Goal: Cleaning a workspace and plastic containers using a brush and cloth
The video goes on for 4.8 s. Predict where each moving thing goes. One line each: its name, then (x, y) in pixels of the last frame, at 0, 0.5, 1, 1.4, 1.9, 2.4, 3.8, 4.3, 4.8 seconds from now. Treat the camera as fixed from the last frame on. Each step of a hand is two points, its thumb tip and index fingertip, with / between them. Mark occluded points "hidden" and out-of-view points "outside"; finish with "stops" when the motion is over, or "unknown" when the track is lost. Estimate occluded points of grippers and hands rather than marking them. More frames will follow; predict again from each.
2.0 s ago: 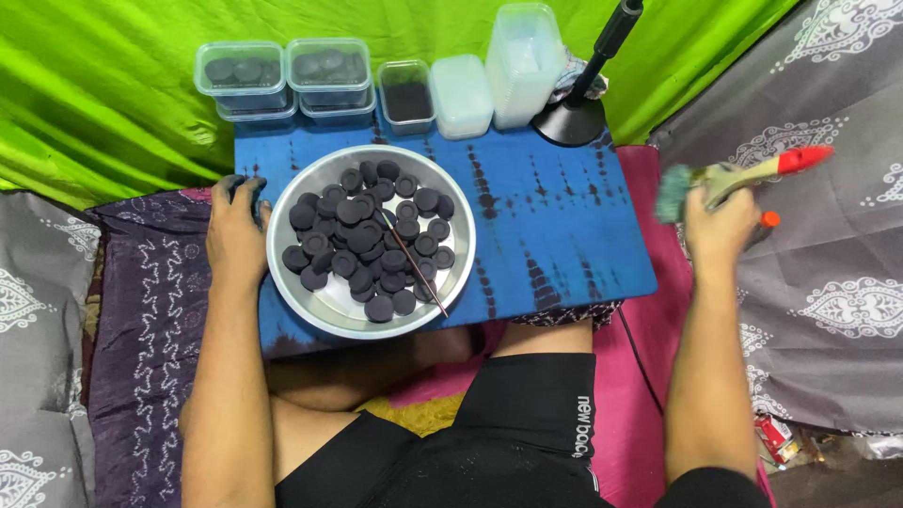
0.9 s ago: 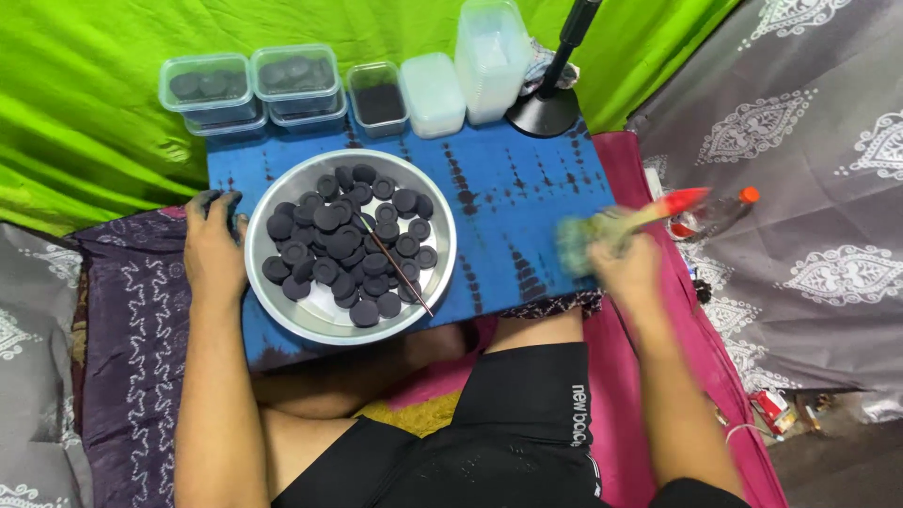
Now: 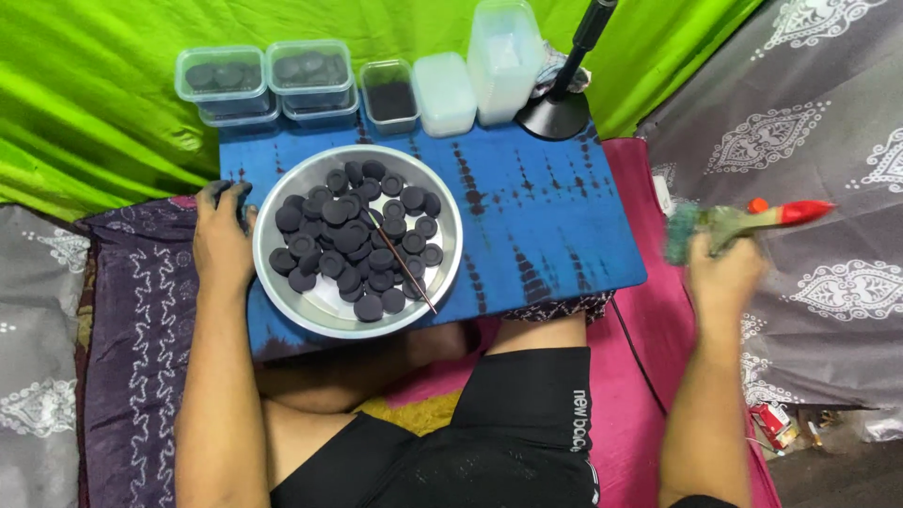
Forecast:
wide paintbrush with red-tipped handle: (741, 222) (700, 175) (527, 178) (651, 149) (717, 165) (703, 235) (652, 126) (516, 169) (554, 160)
right hand: (704, 239)/(724, 246) (672, 194)/(691, 200) (505, 197)/(519, 192) (623, 169)/(640, 167) (690, 180)/(711, 186) (662, 241)/(680, 235) (627, 144)/(653, 135) (492, 188)/(510, 182) (519, 182)/(534, 177)

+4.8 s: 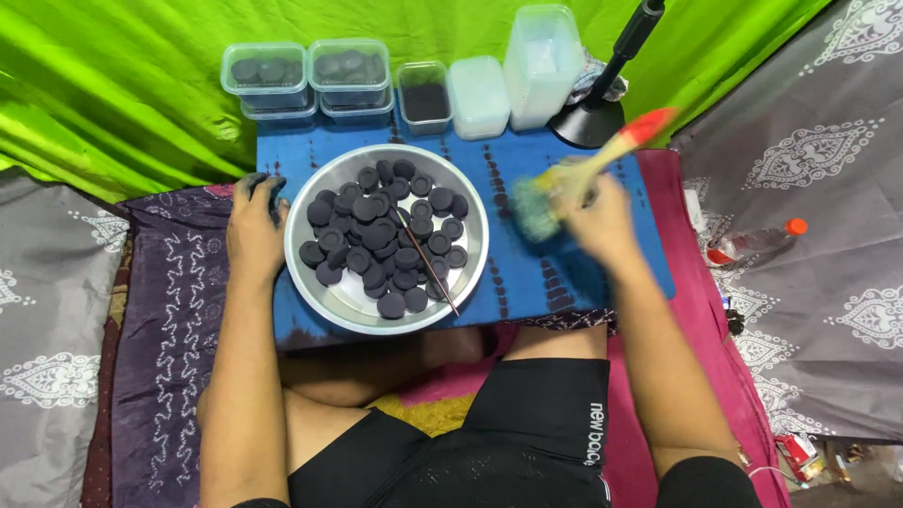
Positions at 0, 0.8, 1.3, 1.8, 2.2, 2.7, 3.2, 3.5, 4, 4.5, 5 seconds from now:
wide paintbrush with red-tipped handle: (586, 171) (567, 254) (581, 243) (815, 289) (783, 305) (830, 327) (633, 296) (492, 279) (462, 280) (194, 236) (406, 241)
metal bowl of black discs: (387, 238) (387, 238) (387, 238) (387, 238) (409, 241) (587, 235) (580, 237) stops
left hand: (284, 204)/(282, 181) (284, 200)/(281, 179) (283, 203)/(282, 180) (249, 200)/(260, 188) (320, 243)/(317, 232) (499, 225)/(497, 220) (522, 282)/(523, 239) (489, 324)/(486, 288) (486, 294)/(480, 262) (225, 238)/(193, 207) (423, 259)/(417, 254)
right hand: (548, 190)/(563, 187) (531, 264)/(555, 268) (552, 260)/(547, 244) (782, 289)/(802, 290) (751, 297)/(769, 294) (811, 321)/(831, 313) (603, 307)/(623, 281) (515, 301)/(510, 254) (692, 179)/(699, 156) (670, 171)/(643, 171) (679, 177)/(651, 175)

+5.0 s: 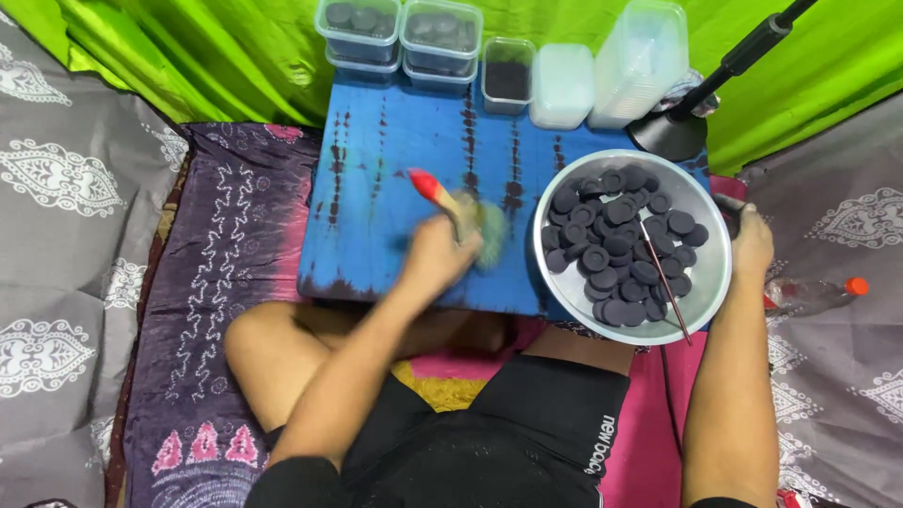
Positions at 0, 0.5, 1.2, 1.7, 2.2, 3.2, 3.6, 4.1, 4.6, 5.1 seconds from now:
wide paintbrush with red-tipped handle: (460, 214) (327, 157) (215, 109) (383, 98) (355, 219) (441, 234) stops
clear lidded container of black discs: (440, 34) (440, 34) (440, 34) (440, 34) (440, 34) (440, 34) (443, 30) (443, 28) (574, 62) (593, 52)
left hand: (476, 236)/(469, 230) (365, 174)/(361, 167) (242, 118)/(231, 129) (412, 118)/(399, 99) (388, 234)/(381, 201) (398, 152)/(404, 117) (476, 90)/(466, 9) (471, 61)/(458, 11) (565, 105)/(577, 70) (556, 99)/(570, 74)
right hand: (754, 207)/(721, 199) (742, 210)/(719, 201) (727, 212)/(717, 202) (730, 212)/(718, 202) (728, 214)/(718, 205) stops

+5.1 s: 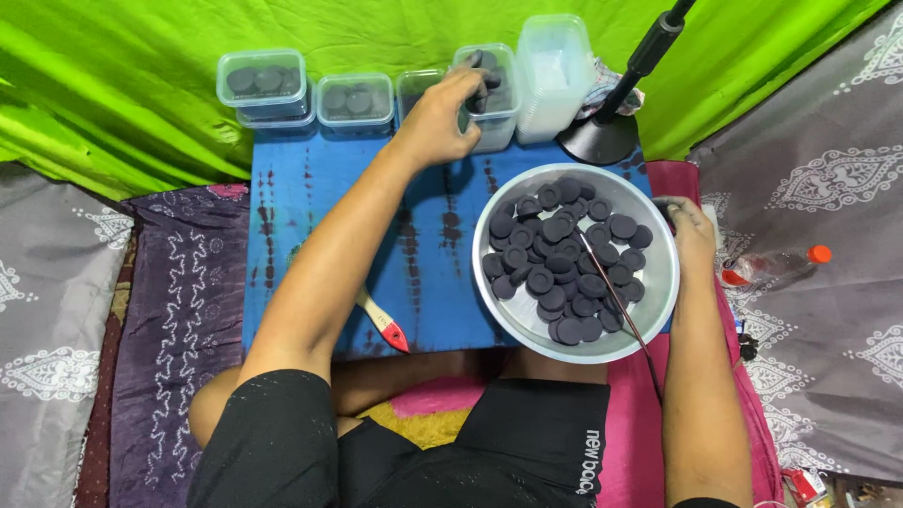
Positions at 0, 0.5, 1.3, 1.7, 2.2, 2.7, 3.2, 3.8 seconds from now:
clear lidded container of black discs: (262, 82) (259, 82) (486, 66) (495, 69) stops
clear lidded container of black discs: (278, 120) (278, 120) (278, 120) (278, 120) (268, 104) (344, 49) (507, 23) (503, 38)
left hand: (473, 126)/(481, 101) (310, 99)/(250, 67) (482, 106)/(480, 60) (485, 113)/(474, 31) (382, 108)/(346, 50) (371, 89)/(336, 33) (505, 75)/(506, 15) (377, 118)/(351, 85)

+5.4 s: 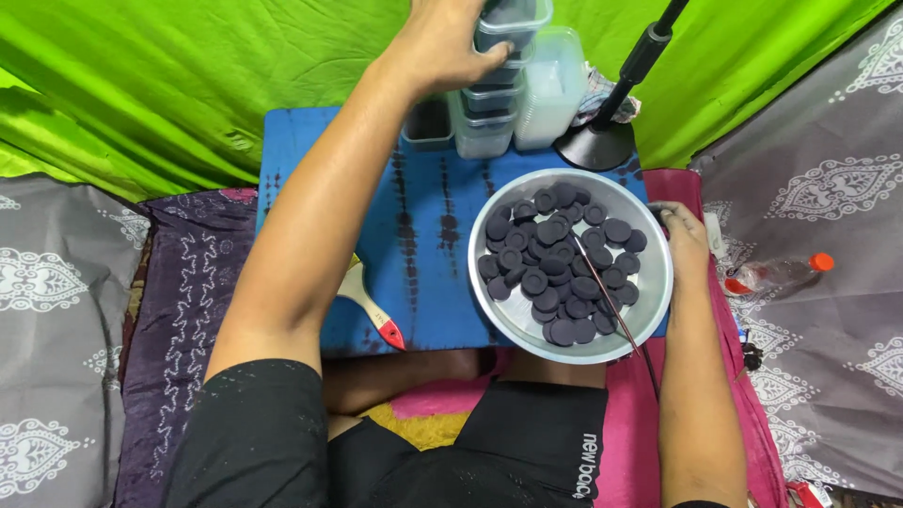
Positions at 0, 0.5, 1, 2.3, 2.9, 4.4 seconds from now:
wide paintbrush with red-tipped handle: (358, 289) (358, 289) (358, 289) (301, 161) (339, 125) (323, 159)
open clear tub of black powder: (427, 123) (427, 123) (422, 166) (478, 184) stops

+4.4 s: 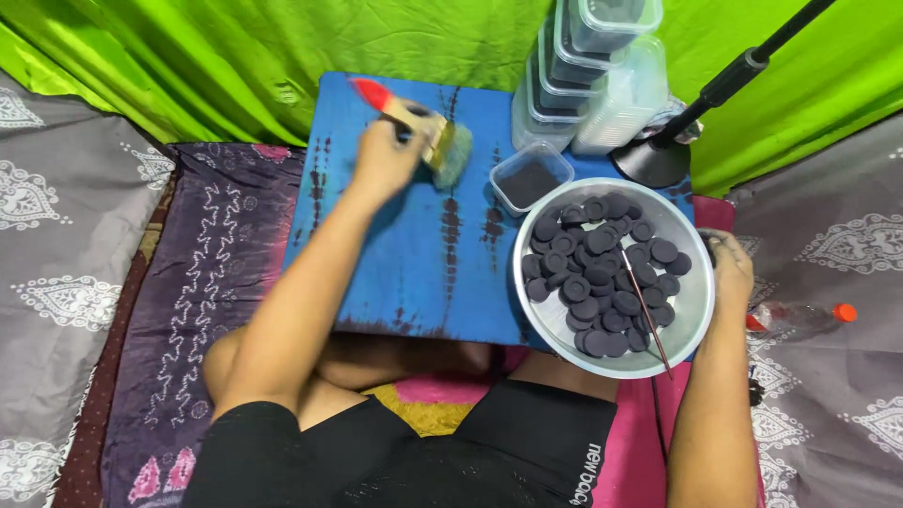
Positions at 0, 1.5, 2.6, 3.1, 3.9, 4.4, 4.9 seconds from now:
wide paintbrush with red-tipped handle: (416, 127) (444, 175) (187, 188) (409, 273) (346, 268) (406, 219) (237, 120)
left hand: (425, 130)/(429, 114) (461, 197)/(445, 192) (219, 200)/(199, 214) (427, 293)/(408, 301) (371, 284)/(345, 302) (426, 242)/(428, 219) (261, 144)/(237, 151)

